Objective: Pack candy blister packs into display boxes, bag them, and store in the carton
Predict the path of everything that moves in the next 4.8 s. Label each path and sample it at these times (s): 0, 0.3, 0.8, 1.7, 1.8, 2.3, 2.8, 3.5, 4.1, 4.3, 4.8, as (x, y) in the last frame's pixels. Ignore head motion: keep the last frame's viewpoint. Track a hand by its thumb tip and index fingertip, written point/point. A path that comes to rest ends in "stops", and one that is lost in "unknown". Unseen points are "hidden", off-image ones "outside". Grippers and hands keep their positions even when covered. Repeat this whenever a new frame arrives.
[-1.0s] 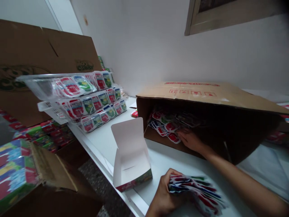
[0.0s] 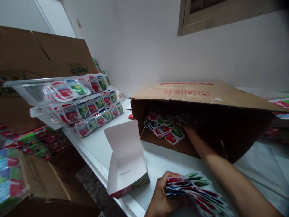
stack of candy blister packs: (195, 192) (194, 192) (196, 195) (200, 204) (204, 210) (207, 203) (207, 201) (201, 191) (194, 184) (191, 181) (191, 189)
red and green candy blister pack: (180, 125) (184, 126) (183, 172) hidden hidden hidden hidden hidden hidden hidden hidden
red and green candy blister pack: (174, 136) (174, 136) (174, 136) (175, 142) (180, 138) (187, 173) hidden hidden hidden hidden hidden
left hand: (189, 206)/(183, 183) (190, 205)/(183, 182) (188, 204)/(182, 184) outside/(190, 198) outside/(191, 200) (195, 214)/(193, 199) (193, 203)/(189, 190) (201, 212)/(183, 170) (195, 213)/(179, 166) (188, 198)/(181, 173) (187, 205)/(182, 177)
right hand: (174, 125)/(172, 127) (188, 130)/(189, 133) (191, 174)/(195, 176) (184, 149)/(183, 151) (186, 141)/(185, 145) (192, 176)/(197, 180) (218, 179)/(195, 175) outside/(200, 179) (199, 208)/(188, 185) (196, 206)/(186, 187) (173, 136)/(169, 131)

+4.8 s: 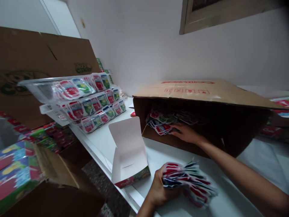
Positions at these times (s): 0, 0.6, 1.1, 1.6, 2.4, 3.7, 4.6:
stack of candy blister packs: (189, 181) (190, 179) (191, 183) (194, 188) (194, 190) (197, 190) (198, 186)
red and green candy blister pack: (166, 129) (179, 157) hidden hidden hidden hidden hidden
red and green candy blister pack: hidden hidden hidden (176, 131) (183, 168) hidden hidden
left hand: (185, 195)/(181, 171) (185, 193)/(180, 170) (185, 197)/(174, 160) (184, 202)/(180, 175) (186, 204)/(179, 176) (189, 207)/(182, 174) outside/(182, 169)
right hand: (174, 133)/(170, 128) (190, 158)/(188, 164) (197, 162)/(192, 173) (174, 152)/(174, 136) (190, 168)/(197, 178) (197, 164)/(196, 170) (206, 216)/(197, 178)

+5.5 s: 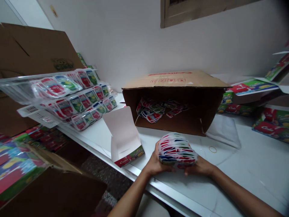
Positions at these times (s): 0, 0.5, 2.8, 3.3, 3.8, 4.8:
stack of candy blister packs: (177, 150) (174, 145) (143, 153) (152, 149) (158, 158) (164, 160)
Cola and Sprite display box: (126, 142) (126, 142) (139, 155) (152, 170) (160, 169) (164, 166)
left hand: (175, 172)/(165, 139) (174, 157)/(166, 140) (125, 159)/(130, 152) (132, 165)/(136, 157) (139, 180)/(141, 164) (151, 160)/(150, 147)
right hand: (185, 173)/(175, 146) (179, 158)/(174, 147) (144, 165)/(132, 148) (157, 178)/(139, 161) (161, 174)/(151, 150) (170, 149)/(167, 136)

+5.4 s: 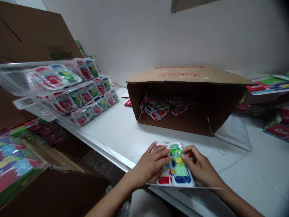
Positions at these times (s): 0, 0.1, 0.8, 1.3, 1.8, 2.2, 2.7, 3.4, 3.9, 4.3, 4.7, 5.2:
Cola and Sprite display box: (175, 170) (175, 170) (175, 170) (176, 173) (177, 174) (174, 173) (175, 172) (174, 166) (173, 166) (174, 167) (172, 166) (171, 166)
left hand: (161, 170)/(177, 162) (168, 171)/(187, 162) (181, 156)/(186, 149) (184, 147)/(180, 144) (183, 147)/(186, 143) (153, 147)/(150, 139) (160, 155)/(157, 160) (154, 194)/(164, 167) (166, 158)/(158, 146) (164, 155)/(159, 149) (165, 156)/(158, 149) (161, 144)/(162, 145)
right hand: (182, 154)/(183, 154) (187, 153)/(186, 153) (186, 157)/(186, 155) (186, 163)/(189, 156) (186, 166)/(184, 156) (187, 170)/(184, 158) (186, 167)/(185, 167) (188, 174)/(187, 171) (186, 168)/(184, 151) (166, 153)/(161, 141) (167, 149)/(164, 147) (168, 148)/(164, 142)

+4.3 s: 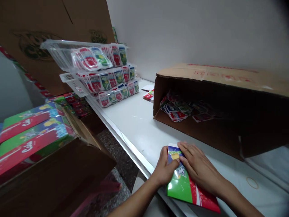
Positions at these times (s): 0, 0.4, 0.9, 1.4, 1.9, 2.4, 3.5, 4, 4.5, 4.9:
Cola and Sprite display box: (190, 178) (189, 179) (189, 179) (189, 179) (190, 180) (188, 178) (206, 169) (211, 176) (210, 176) (212, 179)
clear plastic bag: hidden hidden hidden hidden hidden hidden outside (285, 157) outside outside
left hand: (180, 160)/(174, 152) (181, 162)/(172, 151) (180, 148)/(179, 149) (180, 149)/(179, 150) (185, 149)/(182, 151) (177, 148)/(174, 144) (214, 158)/(213, 155) (236, 167)/(223, 169) (233, 166)/(221, 168) (254, 163)/(228, 132)
right hand: (183, 159)/(178, 145) (185, 155)/(180, 151) (186, 155)/(181, 147) (196, 155)/(191, 151) (194, 151)/(193, 151) (209, 156)/(197, 153) (249, 182)/(237, 162) (277, 160)/(277, 160) outside unknown

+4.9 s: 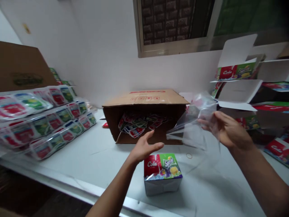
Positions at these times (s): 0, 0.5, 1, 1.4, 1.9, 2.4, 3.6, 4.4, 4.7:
clear plastic bag: (196, 122) (153, 130) (150, 136) (153, 129) (161, 145) (174, 174) (164, 165) (161, 167) (165, 172)
left hand: (163, 146)/(157, 133) (144, 135)/(143, 133) (141, 136)/(136, 134) (145, 128)/(142, 129) (145, 153)/(144, 146) (147, 188)/(145, 168) (156, 187)/(150, 160) (155, 190)/(151, 156) (158, 198)/(152, 162)
right hand: (213, 113)/(211, 117) (163, 131)/(163, 130) (164, 129)/(164, 132) (161, 133)/(162, 129) (177, 155)/(177, 152) (190, 181)/(188, 183) (176, 187)/(174, 168) (176, 190)/(182, 158) (176, 198)/(174, 175)

